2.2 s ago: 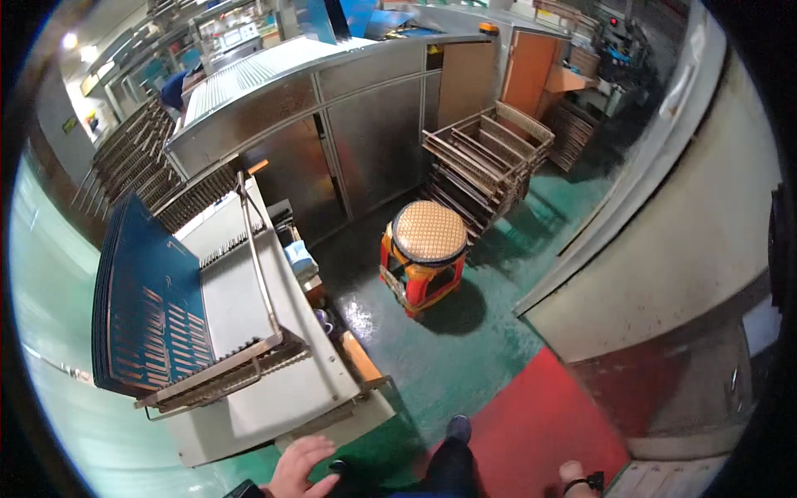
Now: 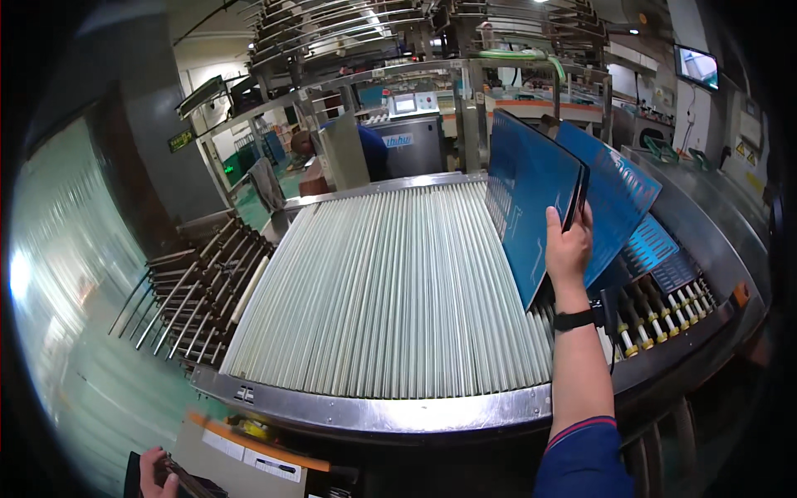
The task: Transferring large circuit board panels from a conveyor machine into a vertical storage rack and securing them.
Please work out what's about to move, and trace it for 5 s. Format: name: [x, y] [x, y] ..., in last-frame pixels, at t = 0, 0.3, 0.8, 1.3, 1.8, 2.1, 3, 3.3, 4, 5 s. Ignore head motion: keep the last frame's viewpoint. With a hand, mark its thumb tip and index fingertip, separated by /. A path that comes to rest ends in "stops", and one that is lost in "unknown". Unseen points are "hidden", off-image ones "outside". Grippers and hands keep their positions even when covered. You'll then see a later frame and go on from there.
bunch of blue circuit board panels: [533, 199] [496, 187] [212, 231] [213, 297] [245, 333] [209, 347] [108, 465] hidden [103, 478] [126, 471]
left hand: [172, 475]/[160, 451] [193, 464]/[182, 438] [197, 456]/[186, 433] [188, 388]/[166, 364] [208, 385]/[191, 365] [199, 398]/[186, 391] unknown
right hand: [554, 209]/[570, 194] [559, 205]/[565, 204] [588, 187]/[595, 179] [475, 223]/[466, 183] [448, 268]/[438, 255] [423, 278]/[411, 268] unknown

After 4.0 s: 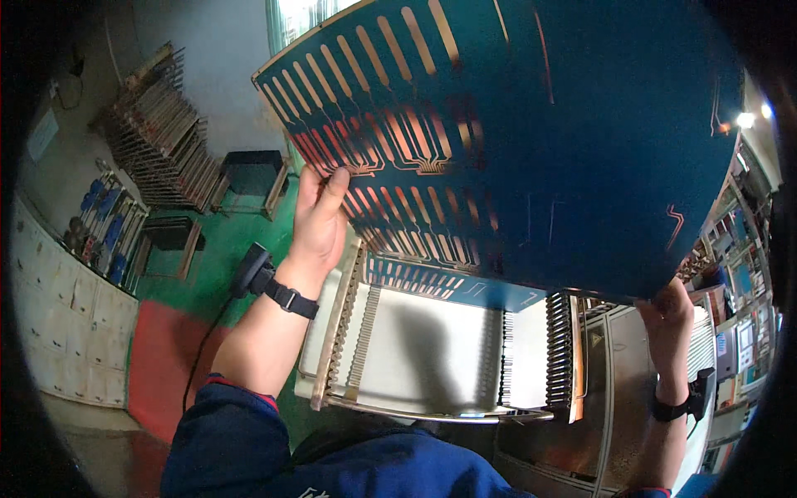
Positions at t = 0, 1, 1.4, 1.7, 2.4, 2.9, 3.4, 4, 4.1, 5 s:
bunch of blue circuit board panels: [511, 149] [538, 181] [516, 180] [499, 186] [518, 192] [518, 195] [522, 199] [509, 200] [514, 195] [570, 256]
left hand: [341, 167]/[344, 146] [355, 176]/[358, 162] [363, 177]/[358, 162] [366, 190]/[362, 169] [359, 188]/[354, 178] [343, 193]/[342, 182] [345, 202]/[342, 188] [373, 201]/[365, 182] [367, 203]/[361, 185] [279, 117]/[291, 51]
right hand: [642, 305]/[649, 283] [579, 289]/[589, 272] [587, 296]/[598, 284] [580, 300]/[588, 283] [577, 302]/[588, 286] [582, 304]/[587, 294] [568, 306]/[575, 289] [586, 301]/[590, 306] [592, 303]/[595, 308] [690, 233]/[707, 189]

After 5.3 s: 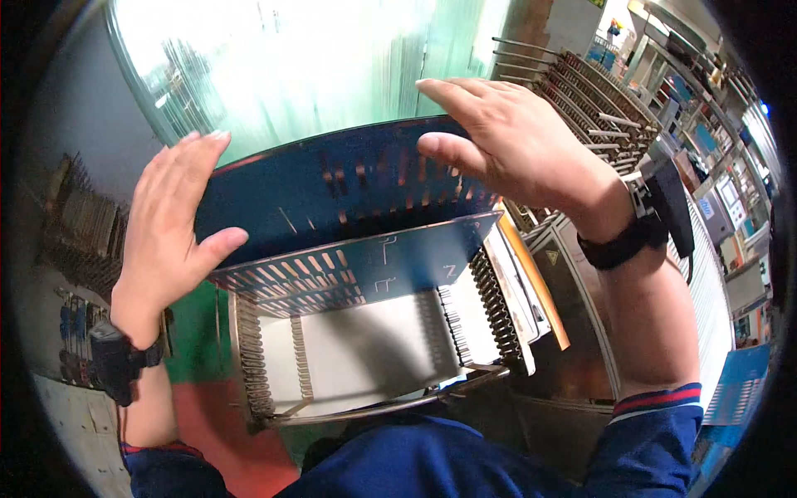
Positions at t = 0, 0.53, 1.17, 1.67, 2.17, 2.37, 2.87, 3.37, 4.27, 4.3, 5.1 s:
bunch of blue circuit board panels: [349, 205] [383, 202] [421, 197] [432, 194] [426, 192] [426, 184] [469, 200] [448, 207] [354, 200] [353, 201] [379, 197]
left hand: [245, 233]/[217, 139] [224, 176]/[220, 111] [355, 149]/[334, 74] [382, 157]/[384, 88] [400, 168]/[390, 97] [402, 154]/[375, 77] [501, 137]/[442, 45] [506, 107]/[438, 9] [230, 160]/[231, 117] [225, 165]/[227, 124] [268, 190]/[274, 138]
right hand: [429, 145]/[440, 93] [536, 366]/[537, 360] [469, 370]/[469, 362] [510, 398]/[510, 391] [437, 403]/[445, 392] [448, 405]/[450, 396] [432, 413]/[426, 405] [417, 416]/[412, 414] [430, 402]/[428, 388] [432, 400]/[429, 384] [504, 370]/[514, 361]

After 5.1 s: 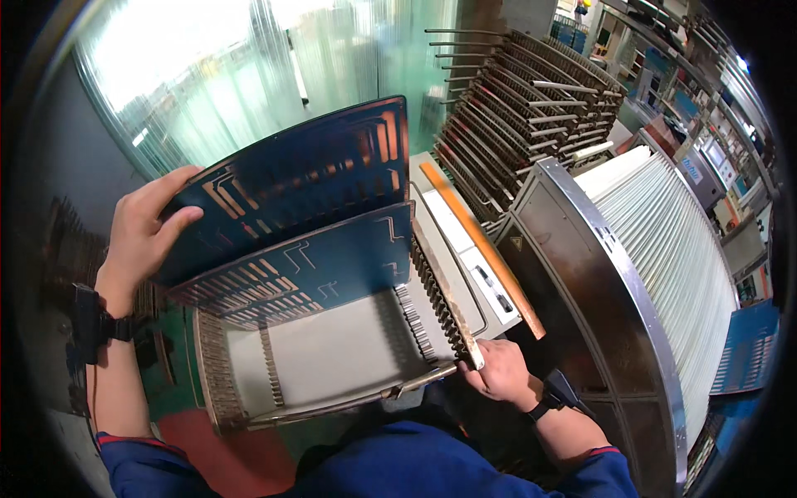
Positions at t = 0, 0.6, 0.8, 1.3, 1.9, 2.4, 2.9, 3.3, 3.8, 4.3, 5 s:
bunch of blue circuit board panels: [299, 205] [307, 262] stops
left hand: [190, 213]/[190, 169] [298, 365]/[295, 329] [387, 415]/[390, 380] [399, 403]/[395, 393] [281, 274]/[277, 219] [263, 267]/[271, 222] [355, 404]/[334, 377] [336, 431]/[327, 425] [295, 406]/[298, 396] [300, 405]/[300, 397] [343, 405]/[338, 393]
right hand: [461, 367]/[472, 358] [466, 378]/[474, 358] [470, 379]/[484, 354] [633, 262]/[642, 245] [631, 263]/[635, 248] [629, 260]/[634, 245] [507, 318]/[502, 300] [417, 294]/[417, 273] [412, 283]/[408, 267] [402, 285]/[401, 285] [453, 325]/[449, 321]

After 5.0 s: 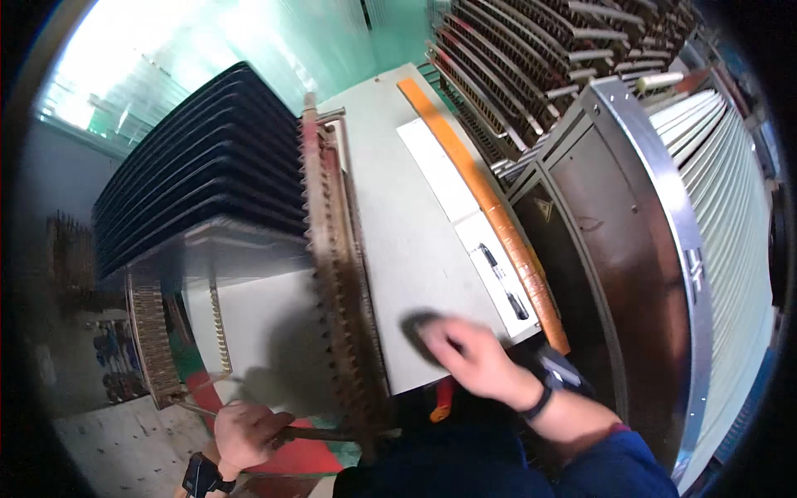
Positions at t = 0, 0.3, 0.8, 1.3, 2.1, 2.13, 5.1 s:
left hand: [290, 436]/[284, 423] [362, 440]/[357, 426] [391, 452]/[388, 452] [365, 453]/[366, 448] [308, 369]/[288, 351] [296, 376]/[277, 362] [386, 442]/[354, 416]
right hand: [434, 344]/[430, 335] [524, 421]/[535, 421] [533, 447]/[529, 444] [506, 426]/[507, 425] unknown

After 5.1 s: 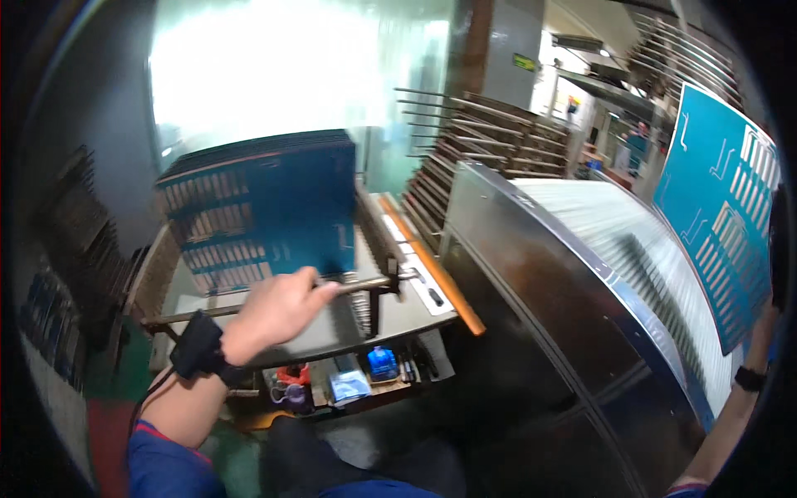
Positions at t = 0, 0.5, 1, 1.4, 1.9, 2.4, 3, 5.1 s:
bunch of blue circuit board panels: hidden hidden [303, 97] [242, 133] [240, 145] [259, 162] [249, 218] [287, 235]
left hand: [334, 287]/[310, 291] [249, 156]/[250, 113] unknown

